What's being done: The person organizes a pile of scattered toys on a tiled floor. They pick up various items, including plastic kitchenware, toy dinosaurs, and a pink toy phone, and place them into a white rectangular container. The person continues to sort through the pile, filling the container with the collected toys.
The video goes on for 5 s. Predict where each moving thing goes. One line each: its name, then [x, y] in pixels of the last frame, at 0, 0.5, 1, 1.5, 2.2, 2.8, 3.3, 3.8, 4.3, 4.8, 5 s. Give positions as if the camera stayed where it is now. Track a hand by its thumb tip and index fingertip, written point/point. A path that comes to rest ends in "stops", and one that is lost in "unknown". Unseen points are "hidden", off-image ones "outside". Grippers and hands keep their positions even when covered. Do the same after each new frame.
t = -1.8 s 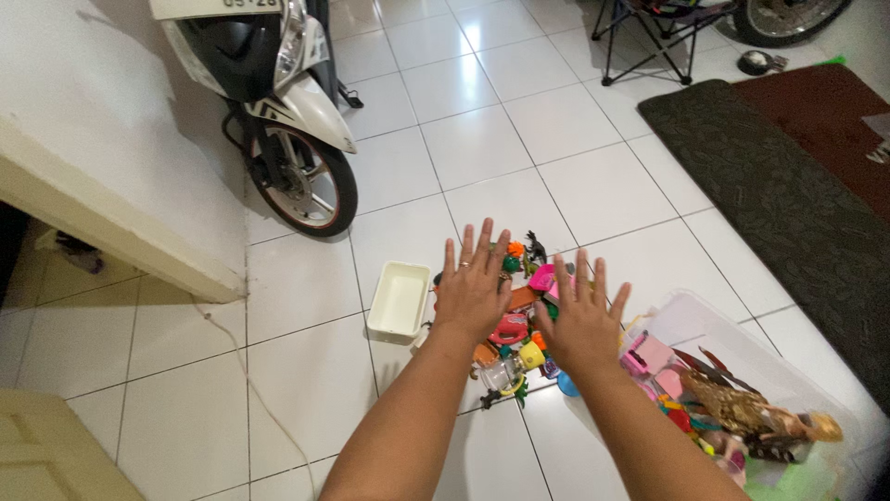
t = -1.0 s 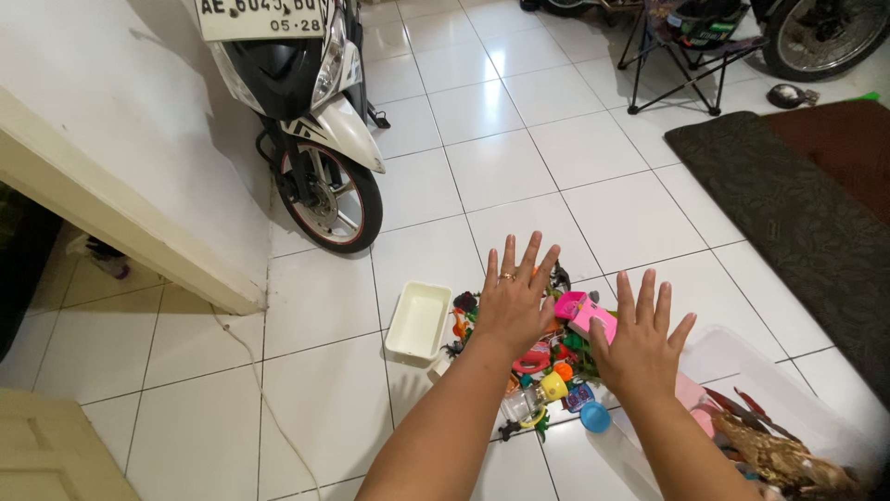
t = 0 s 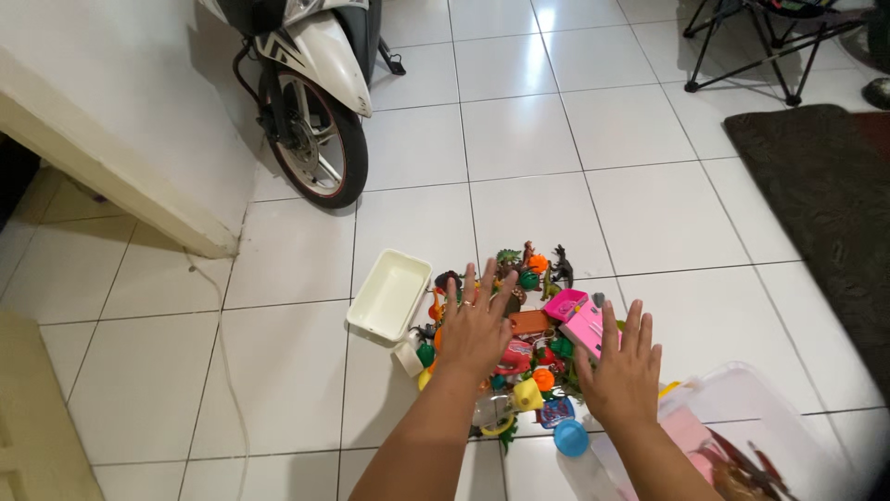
white rectangular container: [389, 296] [389, 296] [389, 296] [389, 296] [389, 296] [389, 296] [389, 296] [386, 303] [445, 255] [477, 274] [501, 300]
clear and yellow toy blender: [506, 404] [506, 404] [506, 404] [506, 404] [506, 404] [506, 404] [506, 404] [506, 404] [484, 428] [502, 404] [502, 404]
pink toy cutting board: hidden hidden hidden hidden hidden [666, 435] [497, 395] [502, 386] [517, 390] stops
coral red toy mixer: [515, 356] [515, 356] [515, 356] [515, 356] [515, 356] [515, 356] [515, 356] [441, 400] [469, 397] stops
left hand: [506, 322]/[513, 269] [513, 332]/[522, 296] [501, 362]/[499, 329] [491, 369]/[494, 337] [492, 374]/[499, 347] [455, 357]/[459, 326] [433, 354]/[441, 324] [394, 348]/[397, 347] [434, 324]/[438, 320] [434, 338]/[439, 337] [438, 339]/[444, 340]
right hand: [578, 349]/[609, 303] [562, 357]/[591, 324] [579, 343]/[606, 315] [672, 466]/[667, 453] [669, 458]/[668, 442] [651, 439]/[649, 421] [521, 388]/[532, 363] [492, 413]/[498, 389] [492, 441]/[469, 424] [557, 338]/[565, 325] [552, 330]/[554, 318]

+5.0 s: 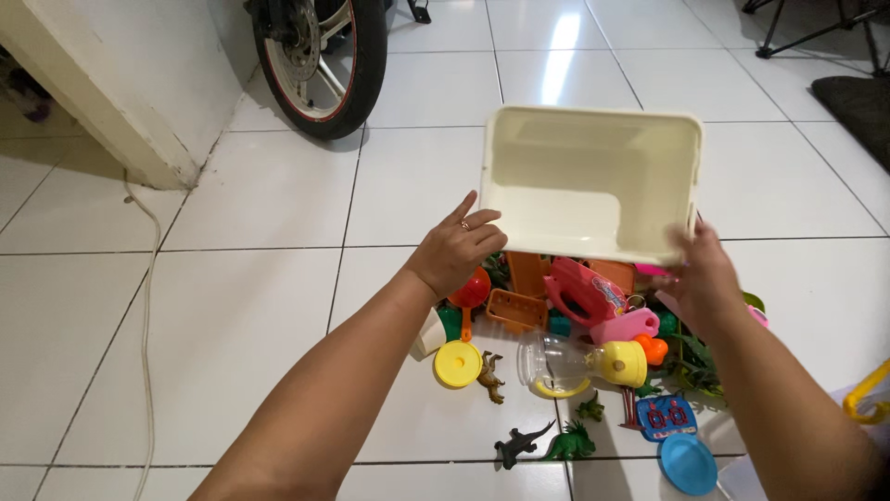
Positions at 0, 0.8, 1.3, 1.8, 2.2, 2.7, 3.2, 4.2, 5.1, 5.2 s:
white rectangular container: [591, 185] [584, 189] [571, 191] [546, 178] [467, 188] [383, 235] [385, 252] stops
clear and yellow toy blender: [581, 365] [581, 365] [577, 361] [546, 345] [583, 315] [587, 314] [582, 308] [589, 296] [584, 296] [582, 292]
round yellow lid: [458, 363] [458, 363] [458, 363] [458, 363] [458, 363] [458, 363] [458, 363] [599, 261] stops
left hand: [491, 241]/[502, 240] [487, 210]/[481, 196] [472, 206]/[475, 201] [453, 204]/[458, 202] [399, 229]/[398, 220] [364, 265]/[362, 260] [427, 274]/[423, 255] [560, 257]/[562, 254] [570, 254]/[564, 255] [574, 236]/[558, 235]
right hand: [680, 229]/[672, 218] [697, 245]/[676, 236] [622, 384]/[603, 334] [574, 361]/[583, 326] [560, 349]/[558, 329] [565, 346]/[576, 314] [563, 342]/[574, 310] [583, 316]/[604, 285] [575, 308]/[600, 285] [571, 308]/[596, 287]

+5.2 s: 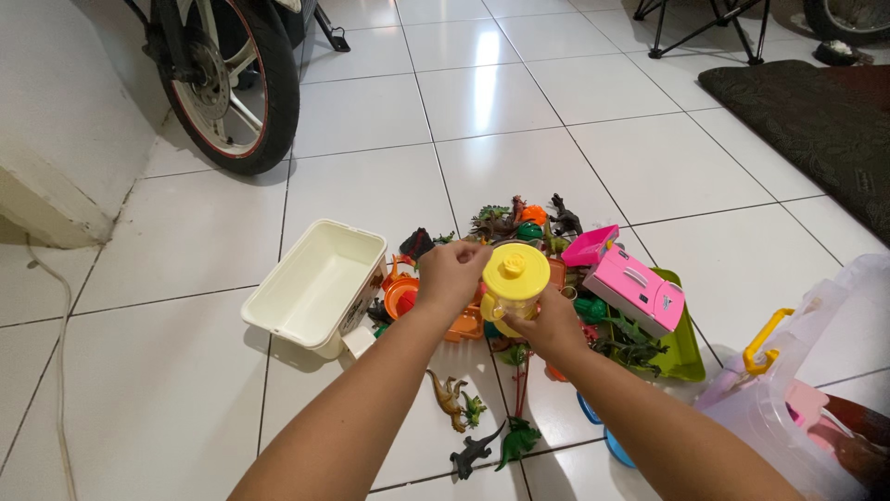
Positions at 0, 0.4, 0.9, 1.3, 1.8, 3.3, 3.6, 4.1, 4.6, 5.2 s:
clear and yellow toy blender: [512, 301] [509, 295] [507, 284] [459, 310] [380, 375] [359, 358] stops
round yellow lid: [516, 270] [514, 259] [511, 246] [456, 276] [389, 341] [354, 335] stops
orange slotted toy basket: [464, 324] [464, 324] [464, 324] [464, 324] [464, 324] [436, 290] [382, 434] [358, 418] [336, 425] [297, 445]
small white cup: [360, 341] [360, 341] [360, 341] [360, 341] [360, 341] [360, 341] [360, 341] [274, 379] [249, 405] [281, 433]
dark gray toy dinosaur: [474, 452] [474, 452] [474, 452] [474, 452] [454, 446] [517, 406] stops
left hand: [492, 248]/[480, 248] [538, 287]/[498, 218] [529, 293]/[491, 205] [475, 310]/[437, 236] [388, 382]/[405, 317] [382, 267]/[376, 238] [314, 350]/[309, 357] [333, 375]/[328, 373] [318, 411]/[320, 404] [319, 460]/[334, 440]
right hand: [504, 317]/[527, 293] [495, 311]/[519, 292] [494, 305]/[507, 285] [489, 367]/[497, 309] [487, 464]/[446, 440] [476, 322]/[471, 304] [441, 419]/[429, 416] [414, 421]/[408, 414] [404, 422]/[402, 413] [415, 417]/[402, 402]

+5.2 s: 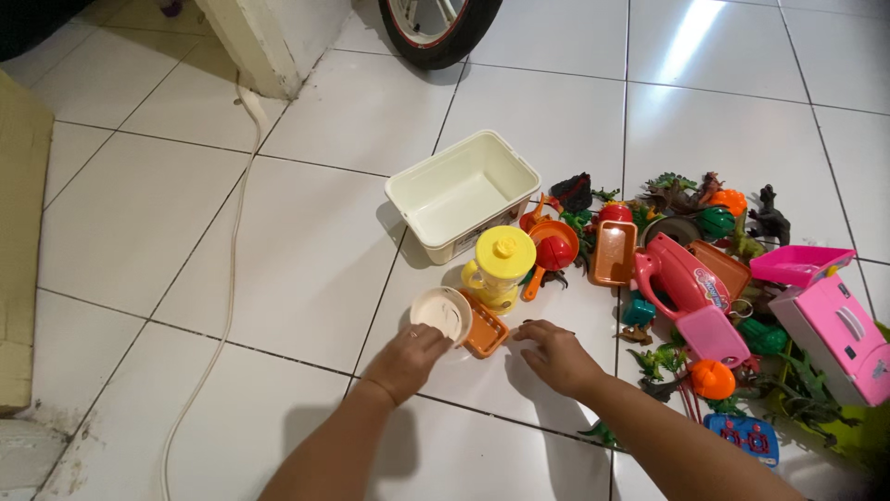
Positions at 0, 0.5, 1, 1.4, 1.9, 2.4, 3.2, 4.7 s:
orange toy pan with red fruit: [552, 246] [552, 246] [547, 247] [571, 265] [484, 321] [459, 320] [450, 317] [450, 317]
pink toy cutting board: [712, 337] [712, 337] [712, 337] [712, 337] [712, 337] [712, 337] [707, 332] [618, 311]
pink toy refrigerator: [836, 338] [836, 338] [836, 338] [836, 338] [836, 338] [836, 338] [836, 338] [866, 339]
left hand: [429, 353]/[447, 342] [451, 351]/[454, 325] [465, 356]/[418, 288] [466, 343]/[418, 277] [473, 358]/[428, 283] [465, 356]/[437, 281] [452, 325]/[407, 252] [599, 309]/[561, 264]
right hand: [527, 355]/[516, 337] [538, 306]/[544, 299] [524, 286]/[527, 294] [574, 313]/[578, 327] [524, 369]/[528, 375] [491, 340]/[495, 355] [694, 356]/[740, 316] [772, 332]/[804, 310]

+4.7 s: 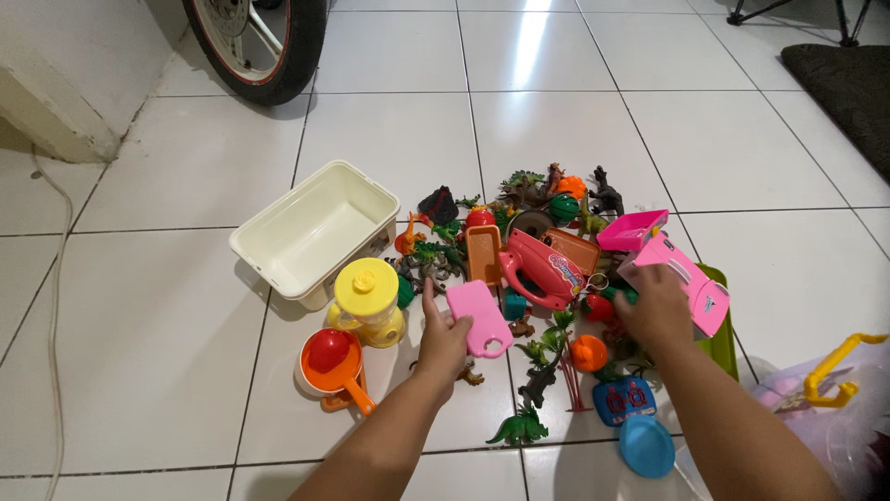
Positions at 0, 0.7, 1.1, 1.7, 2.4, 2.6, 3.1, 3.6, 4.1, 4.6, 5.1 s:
pink toy cutting board: [478, 319] [471, 329] [487, 310] [338, 256] [250, 306] [255, 298] [356, 369] [374, 362] [361, 354] [364, 349] [355, 351]
pink toy refrigerator: [681, 283] [696, 277] [605, 200] [405, 292] [381, 396] [372, 385] [368, 412] [371, 405] [364, 394] [364, 386] [364, 386]
left hand: [466, 319]/[425, 284] [463, 333]/[470, 303] [485, 289]/[500, 297] [386, 334]/[385, 287] [268, 298]/[272, 294] [269, 302]/[269, 252] [356, 358]/[373, 327] [361, 355]/[374, 331] [344, 350]/[365, 332] [348, 344]/[363, 336] [434, 305]/[446, 289]
right hand: [614, 297]/[632, 272] [660, 284]/[683, 259] [606, 256]/[622, 219] [480, 286]/[477, 228] [404, 414]/[425, 369] [393, 410]/[419, 369] [387, 424]/[408, 364] [391, 417]/[404, 368] [396, 392]/[412, 358] [558, 360]/[566, 337] [577, 379]/[577, 332]

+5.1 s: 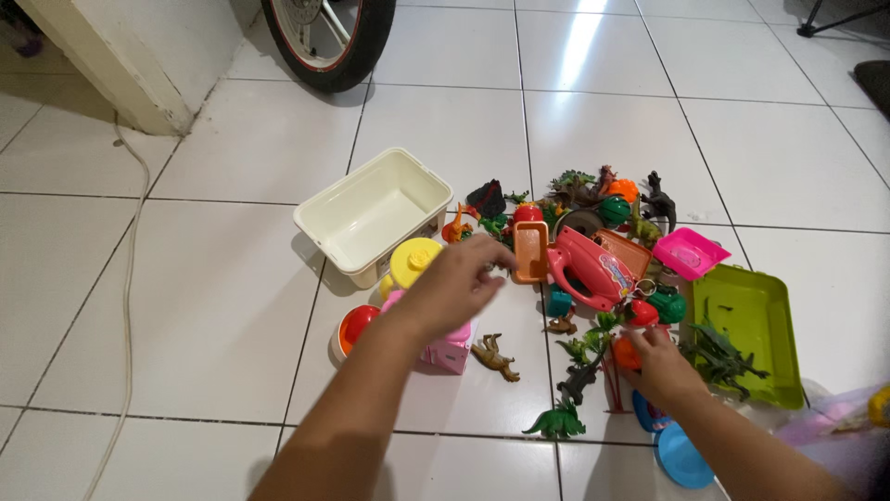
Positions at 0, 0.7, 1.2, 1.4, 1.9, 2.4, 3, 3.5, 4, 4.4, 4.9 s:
orange toy pumpkin: [629, 352] [573, 282] [542, 289] [545, 295] [554, 314] [553, 302] [493, 239] [258, 379] [379, 416] [399, 418] [399, 418]
green toy pepper: [667, 305] [667, 305] [667, 305] [667, 305] [666, 297] [653, 309] [601, 194] [408, 418] [408, 379] stops
red toy tomato: [641, 313] [641, 313] [641, 313] [639, 311] hidden hidden hidden [416, 443] [432, 384] [440, 385] [440, 385]
left hand: [504, 281]/[516, 267] [583, 274]/[570, 246] [533, 271]/[548, 264] [539, 278]/[556, 272] [543, 305]/[560, 299] [539, 290]/[554, 280] [475, 225]/[500, 218] [263, 338]/[272, 350] [360, 382]/[362, 401] [309, 365]/[295, 374] [549, 411]/[555, 403]
right hand: [621, 373]/[624, 328] [568, 322]/[585, 266] [657, 312]/[663, 277] [636, 339]/[630, 296] [661, 319]/[686, 289] [647, 330]/[661, 306] [594, 207]/[601, 178] [414, 417]/[403, 397] [419, 393]/[436, 374] [433, 413]/[450, 381] [685, 429]/[682, 397]

